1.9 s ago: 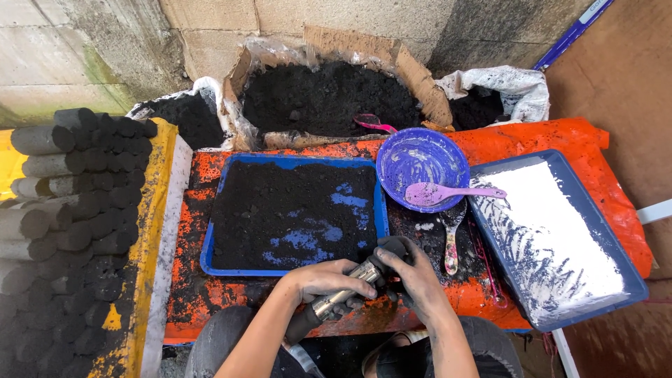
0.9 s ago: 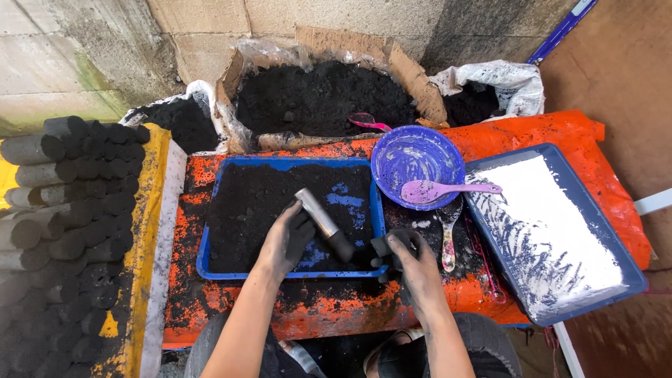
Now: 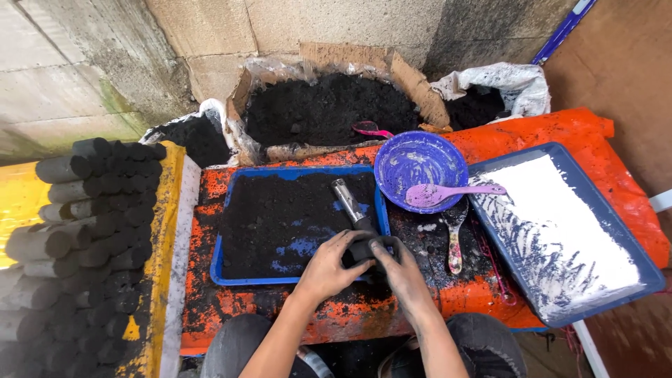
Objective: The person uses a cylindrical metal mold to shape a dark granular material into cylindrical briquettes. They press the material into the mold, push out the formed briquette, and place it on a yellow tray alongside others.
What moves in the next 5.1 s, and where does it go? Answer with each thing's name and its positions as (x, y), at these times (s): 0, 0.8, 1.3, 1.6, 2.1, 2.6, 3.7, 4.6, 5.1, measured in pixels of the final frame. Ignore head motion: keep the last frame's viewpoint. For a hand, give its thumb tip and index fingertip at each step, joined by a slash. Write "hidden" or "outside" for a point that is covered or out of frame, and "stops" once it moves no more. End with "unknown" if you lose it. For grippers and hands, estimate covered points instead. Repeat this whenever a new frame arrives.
cylindrical metal mold tube: (348, 201) (348, 201) (348, 201) (348, 201) (348, 201) (348, 201) (343, 199) (291, 224) (306, 213)
black plunger rod: (364, 225) (364, 225) (364, 225) (364, 225) (364, 225) (364, 225) (355, 224) (318, 243) (346, 215)
black cylindrical briquette: (363, 250) (174, 299) outside outside outside outside hidden hidden hidden
left hand: (373, 262)/(370, 235) (194, 314)/(182, 275) outside outside outside outside outside/(1, 300) (284, 199)/(272, 202) (291, 193)/(286, 197)
right hand: (373, 244)/(370, 241) (392, 251)/(386, 254) (392, 255)/(386, 251) (382, 257)/(380, 254) (376, 258)/(375, 255) (376, 258)/(373, 259) (356, 239)/(367, 209) (318, 229)/(315, 225) (353, 217)/(377, 189)

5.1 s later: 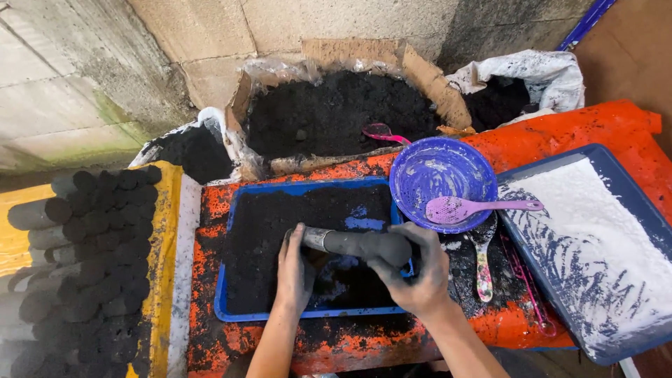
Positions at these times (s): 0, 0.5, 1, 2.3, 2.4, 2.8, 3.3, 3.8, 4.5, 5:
cylindrical metal mold tube: (317, 239) (327, 264) (307, 249) (311, 260) (315, 258) (315, 251) (262, 237) (279, 242) (290, 244) (289, 243)
black plunger rod: (362, 246) (363, 258) (348, 241) (357, 256) (360, 256) (365, 248) (306, 255) (289, 272) stops
left hand: (300, 227)/(294, 225) (349, 271)/(343, 262) (311, 252)/(312, 242) (325, 264)/(318, 263) (325, 259)/(319, 259) (316, 249)/(317, 244) (278, 220)/(268, 229) (291, 227)/(280, 234) (302, 233)/(292, 239) (303, 233)/(293, 241)
right hand: (373, 262)/(402, 230) (372, 256)/(398, 236) (387, 223)/(396, 234) (401, 236)/(394, 232) (394, 237)/(398, 249) (406, 214)/(403, 232) (331, 285)/(335, 264) (310, 226)/(334, 196) (359, 286)/(350, 271) (334, 302)/(344, 289)

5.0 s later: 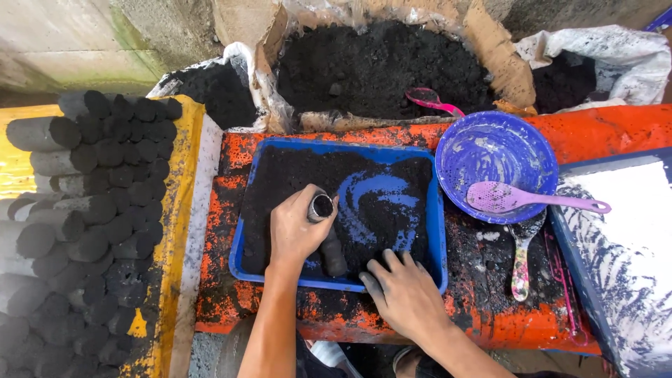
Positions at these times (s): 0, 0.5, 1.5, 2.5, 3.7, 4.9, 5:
cylindrical metal mold tube: (320, 208) (351, 217) (369, 206) (355, 201) (363, 203) (342, 202) (342, 202)
left hand: (338, 200)/(325, 207) (369, 204)/(360, 213) (380, 223)/(356, 191) (368, 213)/(356, 183) (373, 220)/(358, 190) (358, 218)/(347, 192) (361, 217)/(348, 189)
right hand: (360, 279)/(370, 265) (374, 263)/(379, 270) (386, 201)/(378, 191) (371, 284)/(382, 286) (388, 224)/(387, 227) (349, 250)/(354, 214) (362, 250)/(364, 224)

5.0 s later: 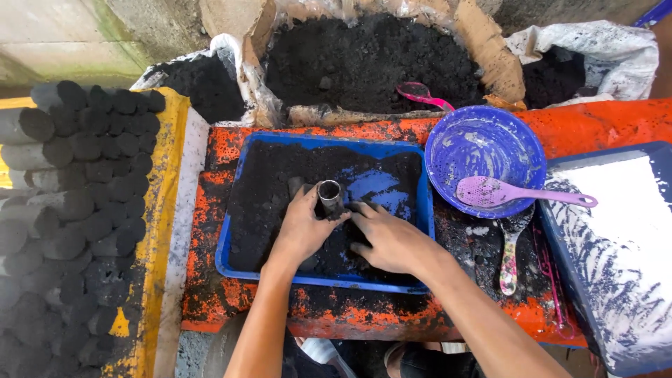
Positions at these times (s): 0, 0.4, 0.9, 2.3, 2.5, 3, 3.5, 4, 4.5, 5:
cylindrical metal mold tube: (330, 197) (329, 195) (333, 195) (340, 191) (339, 190) (339, 191) (342, 192) (368, 205) (349, 197) (339, 194)
left hand: (348, 213)/(336, 184) (350, 210)/(334, 180) (352, 210)/(343, 186) (348, 204)/(330, 184) (352, 204)/(337, 193) (353, 205)/(338, 191) (357, 207)/(340, 187) (371, 217)/(360, 193) (369, 212)/(349, 188) (356, 206)/(343, 185)
right hand: (349, 246)/(351, 219) (374, 253)/(376, 230) (345, 273)/(371, 251) (359, 239)/(364, 214) (308, 285)/(314, 259) (380, 270)/(383, 247) (369, 270)/(380, 278) (426, 163)/(406, 159) (377, 194)/(377, 186) (308, 288)/(317, 270)

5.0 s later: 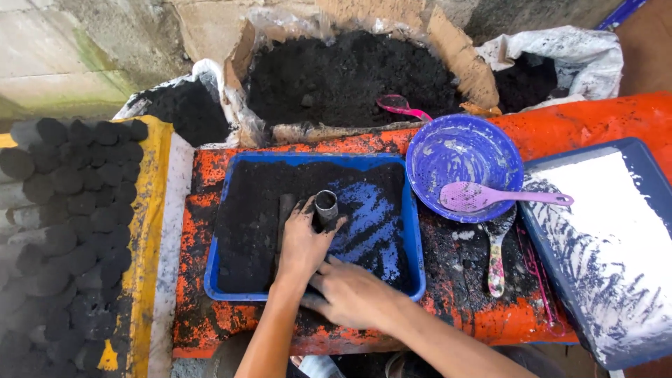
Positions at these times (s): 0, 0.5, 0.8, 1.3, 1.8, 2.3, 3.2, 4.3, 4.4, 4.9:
cylindrical metal mold tube: (326, 208) (326, 208) (326, 209) (327, 210) (344, 216) (353, 223) (343, 231) (352, 226) stops
black plunger rod: (286, 220) (286, 220) (286, 220) (286, 220) (286, 220) (286, 220) (286, 220) (359, 218) (342, 236) (301, 251)
left hand: (342, 219)/(328, 199) (343, 216)/(330, 196) (345, 218)/(329, 197) (347, 214)/(321, 194) (348, 231)/(336, 206) (353, 233)/(346, 211) (347, 236)/(339, 215) (364, 244)/(344, 221) (363, 240)/(349, 222) (355, 240)/(336, 213)
right hand: (299, 304)/(307, 286) (373, 264)/(379, 236) (349, 299)/(368, 278) (363, 241)/(366, 252) (352, 231)/(351, 216) (380, 228)/(365, 223) (349, 225)/(338, 212) (399, 208)/(407, 184) (389, 229)/(392, 195) (347, 214)/(383, 208)

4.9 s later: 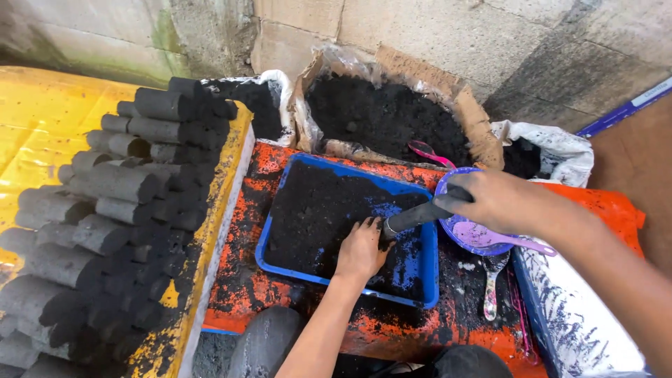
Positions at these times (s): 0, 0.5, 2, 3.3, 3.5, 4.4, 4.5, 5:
cylindrical metal mold tube: (387, 231) (397, 238) (389, 238) (380, 243) (395, 252) (414, 239) (407, 239) (416, 240)
black plunger rod: (425, 212) (422, 233) (400, 230) (400, 294) (408, 295) (424, 286) (418, 284) (425, 283)
black cylindrical briquette: hidden hidden hidden hidden (385, 207) (372, 212) (370, 217) (371, 241)
left hand: (392, 241)/(378, 217) (385, 249)/(386, 231) (390, 247)/(379, 226) (394, 225)/(385, 229) (409, 234)/(401, 239) (373, 228)/(378, 193) (371, 232)/(376, 199) (385, 258)/(371, 213)
right hand: (437, 203)/(455, 207) (434, 235)/(445, 235) (398, 228)/(417, 219) (399, 305)/(414, 292) (399, 287)/(415, 276) (425, 272)/(420, 271) (424, 271)/(423, 263) (429, 269)/(422, 266)

